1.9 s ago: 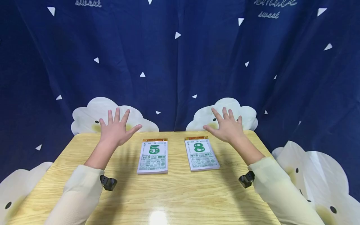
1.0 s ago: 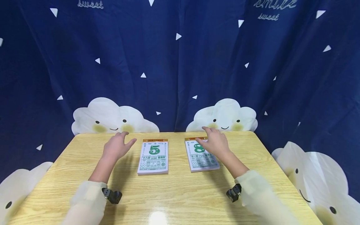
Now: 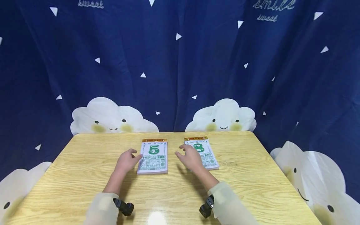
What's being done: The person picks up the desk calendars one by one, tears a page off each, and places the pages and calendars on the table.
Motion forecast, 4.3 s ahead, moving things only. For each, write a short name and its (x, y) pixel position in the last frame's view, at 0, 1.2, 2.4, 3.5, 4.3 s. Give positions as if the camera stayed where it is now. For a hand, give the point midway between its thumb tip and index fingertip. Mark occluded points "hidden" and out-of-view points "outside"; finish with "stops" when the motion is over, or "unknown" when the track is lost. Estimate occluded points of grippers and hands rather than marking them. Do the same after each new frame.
tear-off desk calendar with orange binding: (153, 156) (154, 156) (154, 157) (157, 153) (164, 147)
left hand: (140, 154) (144, 161) (143, 161) (148, 145) (155, 141)
right hand: (179, 150) (167, 162) (166, 161) (173, 156) (180, 150)

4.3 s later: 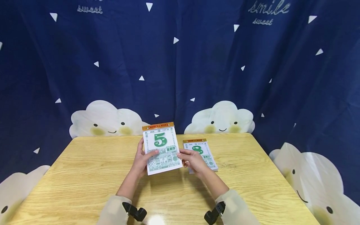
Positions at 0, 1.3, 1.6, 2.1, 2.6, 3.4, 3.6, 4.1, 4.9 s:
tear-off desk calendar with orange binding: (162, 149) (170, 145) (171, 145) (172, 145) (173, 146) (171, 146) stops
left hand: (154, 143) (162, 138) (163, 138) (164, 138) (164, 139) (162, 139) (161, 139) (159, 138) (158, 138)
right hand: (178, 152) (189, 145) (184, 148) (166, 166) (160, 173) (160, 171) (160, 170) (160, 166) (173, 147)

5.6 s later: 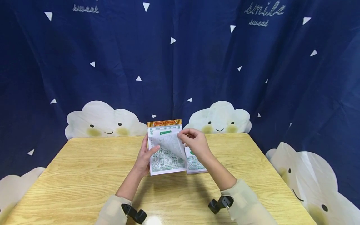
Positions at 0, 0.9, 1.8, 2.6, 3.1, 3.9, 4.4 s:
thin calendar page with green 5: (170, 144) (172, 140) (175, 139) stops
right hand: (180, 135) (185, 130) (189, 130) (189, 131) stops

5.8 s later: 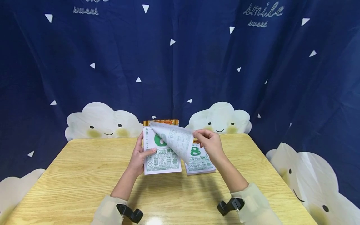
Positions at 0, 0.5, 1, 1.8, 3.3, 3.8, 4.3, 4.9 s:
thin calendar page with green 5: (176, 137) (177, 137) (177, 136) (179, 136) (182, 133) (184, 133) stops
right hand: (195, 133) (197, 134) (198, 133) (201, 133) (206, 130) (207, 130) stops

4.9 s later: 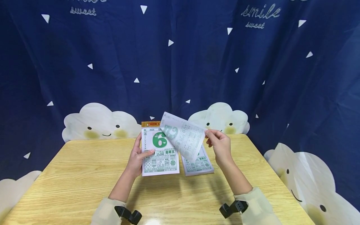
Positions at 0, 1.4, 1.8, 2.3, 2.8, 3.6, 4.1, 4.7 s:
thin calendar page with green 5: (184, 135) (190, 129) (191, 130) (193, 131) (193, 132) (197, 132) stops
right hand: (208, 132) (215, 128) (217, 127) (218, 127) (219, 128) (221, 127) (222, 127) (225, 127)

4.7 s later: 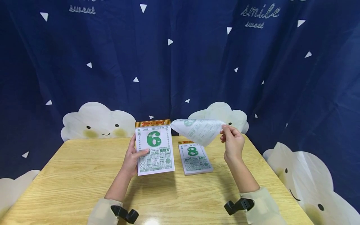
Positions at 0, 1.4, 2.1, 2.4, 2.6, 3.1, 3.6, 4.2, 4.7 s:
tear-off desk calendar with orange binding: (155, 148) (152, 148) (150, 151) (149, 153) (148, 155) (144, 159) (140, 163) (139, 165) (137, 165)
thin calendar page with green 5: (199, 131) (200, 131) (209, 145) (204, 145) (198, 143) (183, 141) (164, 155) (167, 163) (168, 167)
left hand: (145, 140) (142, 140) (141, 143) (140, 145) (140, 147) (136, 152) (132, 156) stops
right hand: (224, 126) (225, 126) (217, 131) (211, 132) (207, 132) (191, 137) (174, 152) (165, 169) (162, 178)

